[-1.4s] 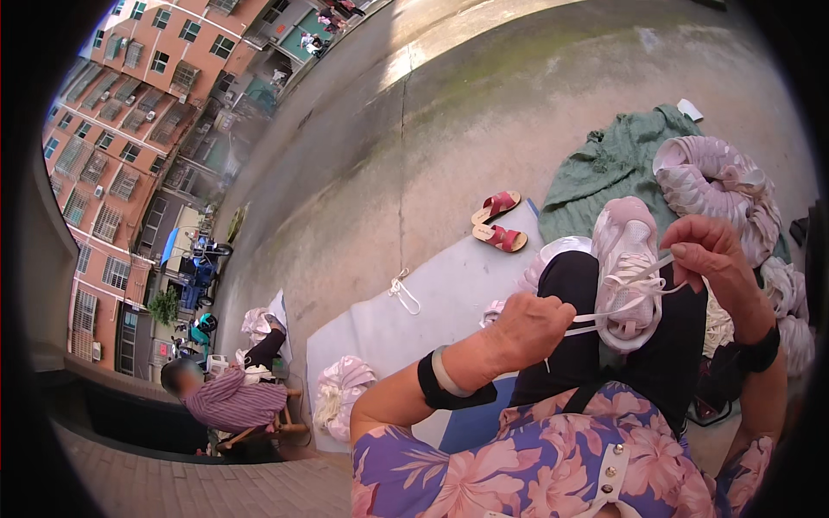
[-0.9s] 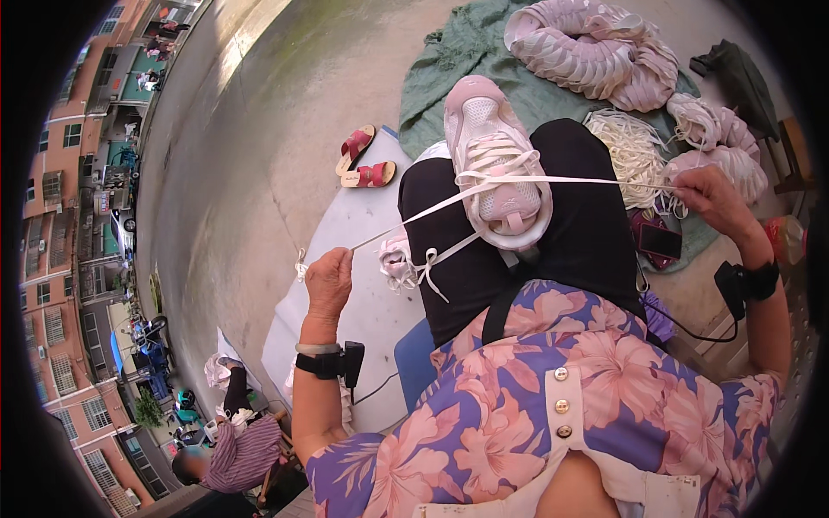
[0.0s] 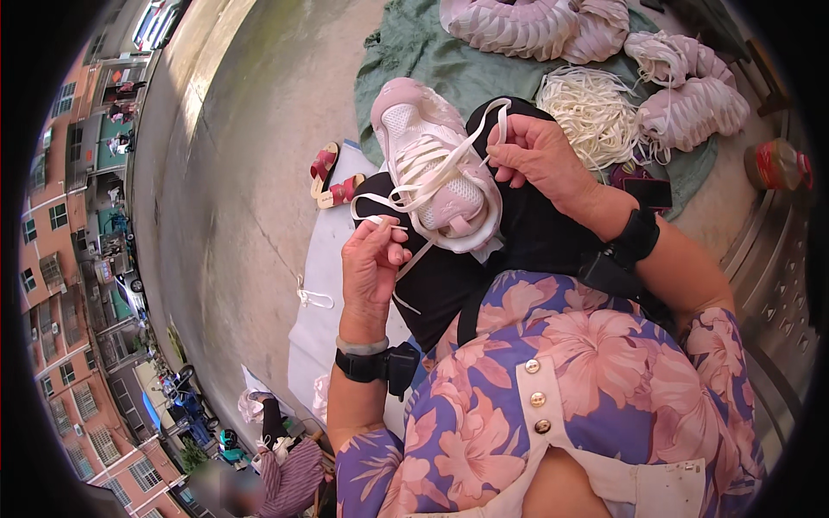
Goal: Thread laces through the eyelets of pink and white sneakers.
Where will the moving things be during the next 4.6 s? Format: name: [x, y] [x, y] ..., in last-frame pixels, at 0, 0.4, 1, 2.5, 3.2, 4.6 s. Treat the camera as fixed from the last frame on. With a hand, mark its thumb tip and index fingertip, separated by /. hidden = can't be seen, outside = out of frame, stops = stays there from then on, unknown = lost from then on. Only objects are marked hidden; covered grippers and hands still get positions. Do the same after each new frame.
white shoelace: [434, 171] [435, 169] [436, 174] [440, 176] [438, 184] [440, 189]
left hand: [380, 220]/[389, 220] [388, 216]/[394, 215] [401, 212]/[408, 217] [416, 204]/[417, 210] [403, 210]/[405, 207] [409, 287]/[413, 296]
right hand: [488, 146]/[488, 149] [485, 157]/[485, 157] [489, 163]/[503, 163] [444, 205]/[444, 212] [581, 203]/[587, 211] [506, 202]/[513, 185]

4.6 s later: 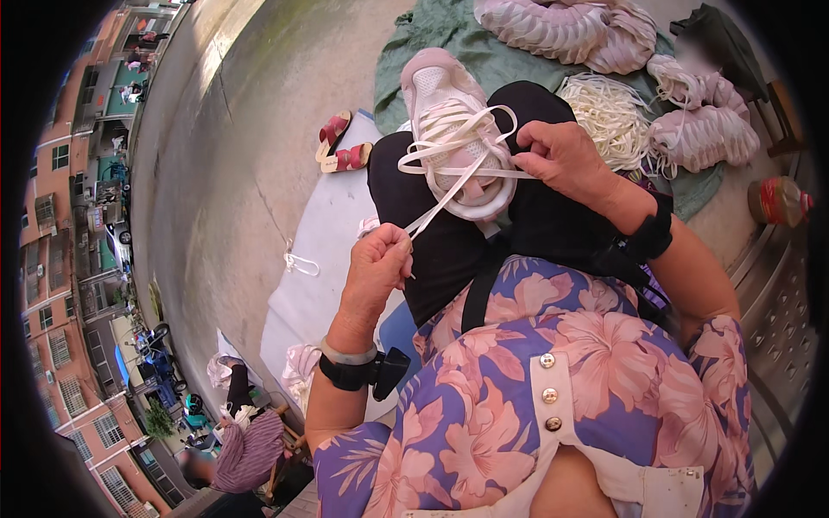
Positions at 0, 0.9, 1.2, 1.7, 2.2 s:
pink and white sneaker upper: [456, 135] [491, 125] stops
white shoelace: [457, 140] [521, 123] [528, 116] [453, 164] [453, 164]
tied bundle of sneaker uppers: hidden [395, 194] [392, 188] [341, 150] [378, 74]
left hand: [408, 236]/[410, 247] [366, 242]/[370, 243] [408, 226]/[411, 221] [277, 93]/[298, 113] [166, 1]/[168, 50]
right hand: [520, 164]/[527, 151] [565, 94]/[554, 95] [567, 79]/[561, 84] [359, 155]/[338, 115] [307, 130]/[305, 106]

